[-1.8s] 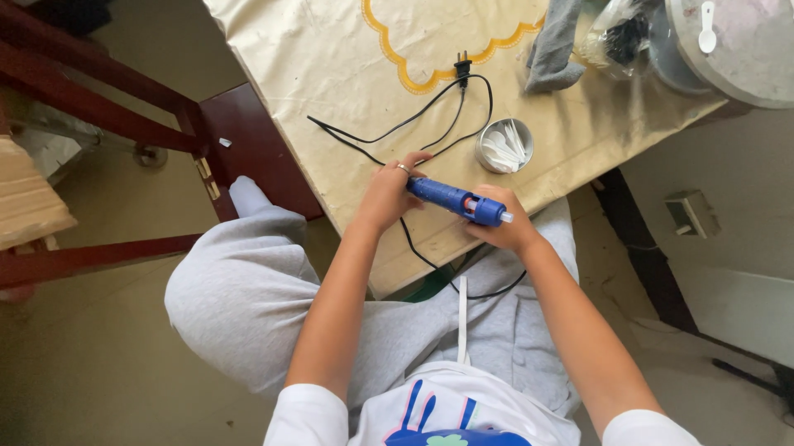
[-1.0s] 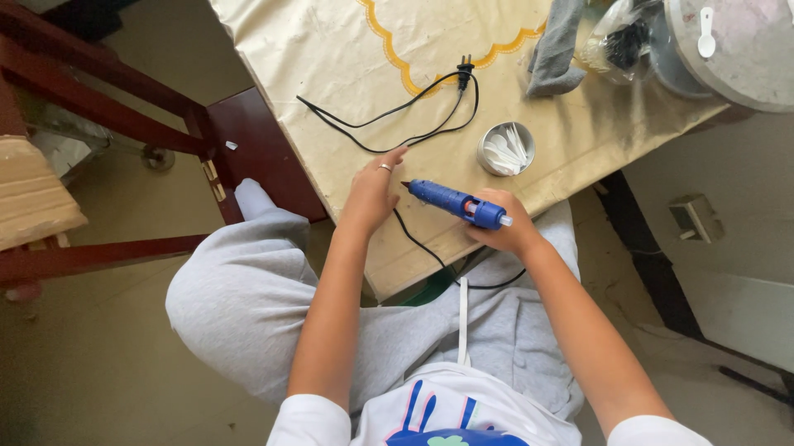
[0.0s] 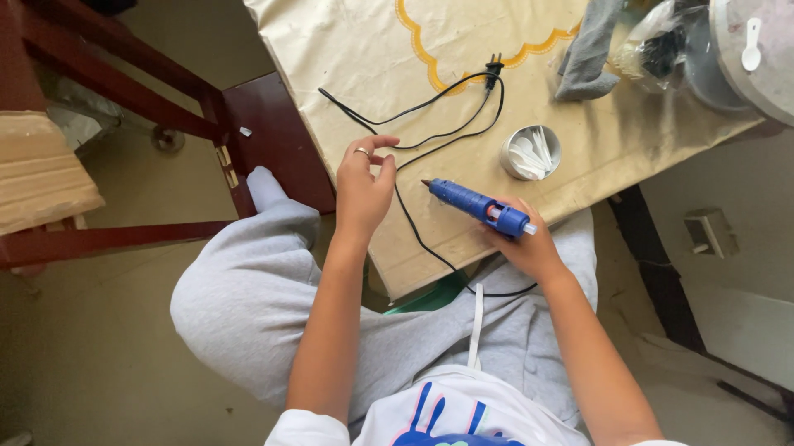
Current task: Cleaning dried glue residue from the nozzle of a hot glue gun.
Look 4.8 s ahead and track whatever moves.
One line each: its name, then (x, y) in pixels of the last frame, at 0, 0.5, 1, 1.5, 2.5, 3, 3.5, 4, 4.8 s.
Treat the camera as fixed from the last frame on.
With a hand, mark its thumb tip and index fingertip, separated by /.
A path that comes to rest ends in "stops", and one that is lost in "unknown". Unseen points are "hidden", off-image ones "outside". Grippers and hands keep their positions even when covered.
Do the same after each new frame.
blue hot glue gun: (481, 207) (479, 209) (479, 212) (479, 213) (480, 212) (542, 224) (547, 244) (534, 255) (544, 271)
left hand: (390, 157)/(395, 143) (399, 173)/(399, 159) (392, 170)/(389, 160) (411, 163)/(419, 164) (404, 172)/(400, 160) (470, 190)/(462, 161) (478, 222)/(481, 199) (465, 220)/(463, 195) (457, 219)/(462, 209)
right hand: (482, 232)/(490, 202) (478, 235)/(489, 200) (484, 244)/(503, 201) (485, 240)/(489, 209) (487, 237)/(492, 214) (523, 245)/(521, 223) (517, 264)/(519, 238) (507, 256)/(526, 242) (528, 252)/(545, 239)

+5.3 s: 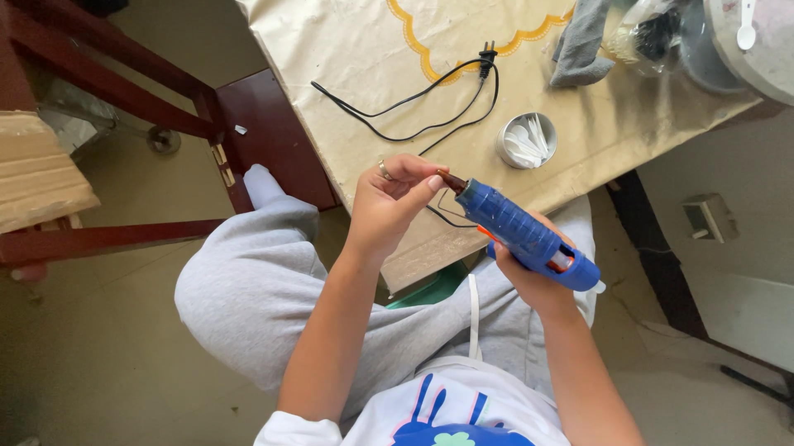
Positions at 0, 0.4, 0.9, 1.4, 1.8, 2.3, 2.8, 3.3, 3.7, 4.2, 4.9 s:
blue hot glue gun: (524, 235) (522, 214) (515, 214) (515, 213) (521, 207) (486, 184) (472, 179) (467, 172) (623, 141) (598, 143) (575, 103)
left hand: (437, 180)/(439, 174) (438, 172)/(443, 159) (436, 170)/(441, 159) (439, 170)/(444, 157) (436, 166)/(440, 145) (393, 156)/(387, 125) (394, 156)/(396, 133) (376, 148)/(377, 130) (382, 149)/(384, 133) (391, 153)/(396, 140) (391, 149)/(399, 139)
right hand: (496, 243)/(507, 221) (498, 247)/(495, 225) (493, 249)/(490, 227) (495, 250)/(490, 228) (498, 243)/(500, 213) (489, 210)/(491, 195) (474, 204)/(472, 188) (464, 193)/(468, 181) (601, 168)/(608, 151) (590, 167)/(590, 153) (564, 134)/(579, 109)

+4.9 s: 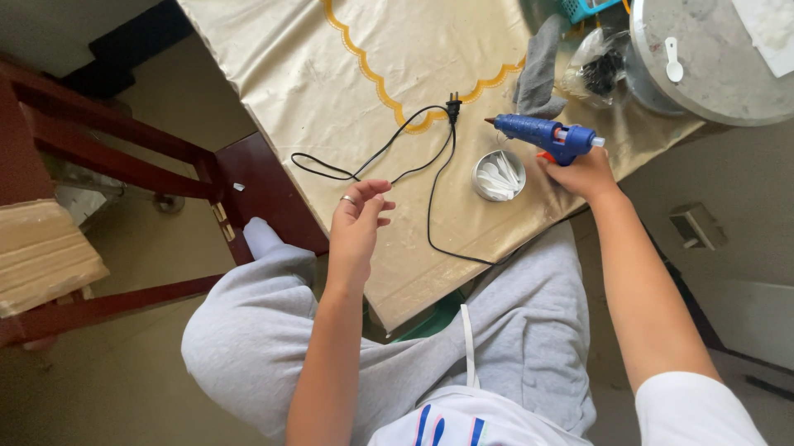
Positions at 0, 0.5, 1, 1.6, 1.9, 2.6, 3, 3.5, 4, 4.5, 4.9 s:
blue hot glue gun: (548, 135) (555, 136) (561, 133) (554, 136) (558, 114) (544, 117) (540, 121) stops
left hand: (378, 196)/(386, 186) (377, 195)/(385, 184) (380, 197)/(388, 186) (387, 202)/(394, 191) (387, 199)/(394, 189) (401, 201)/(406, 192) stops
right hand: (541, 163)/(553, 140) (578, 161)/(587, 143) (582, 171)/(587, 146) (559, 169)/(565, 142) (562, 143)/(577, 123) (544, 150)/(564, 124) (540, 153)/(558, 134) stops

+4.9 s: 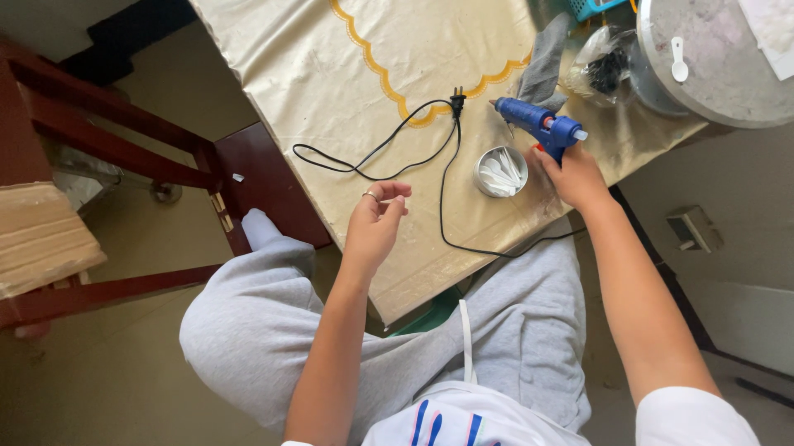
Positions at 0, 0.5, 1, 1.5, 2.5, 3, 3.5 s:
blue hot glue gun: (541, 124) (540, 123) (536, 123) (493, 179) (450, 207) (432, 207) (429, 208)
left hand: (401, 200)/(406, 189) (400, 200)/(405, 190) (402, 200)/(406, 192) (440, 207)/(431, 189) (400, 204)/(397, 195) (369, 240)/(353, 236) (366, 234)/(361, 216)
right hand: (538, 154)/(560, 135) (538, 155)/(561, 138) (539, 153)/(560, 132) (487, 214)/(490, 199) (452, 245)/(458, 233) (443, 235)/(452, 221) (438, 233)/(448, 218)

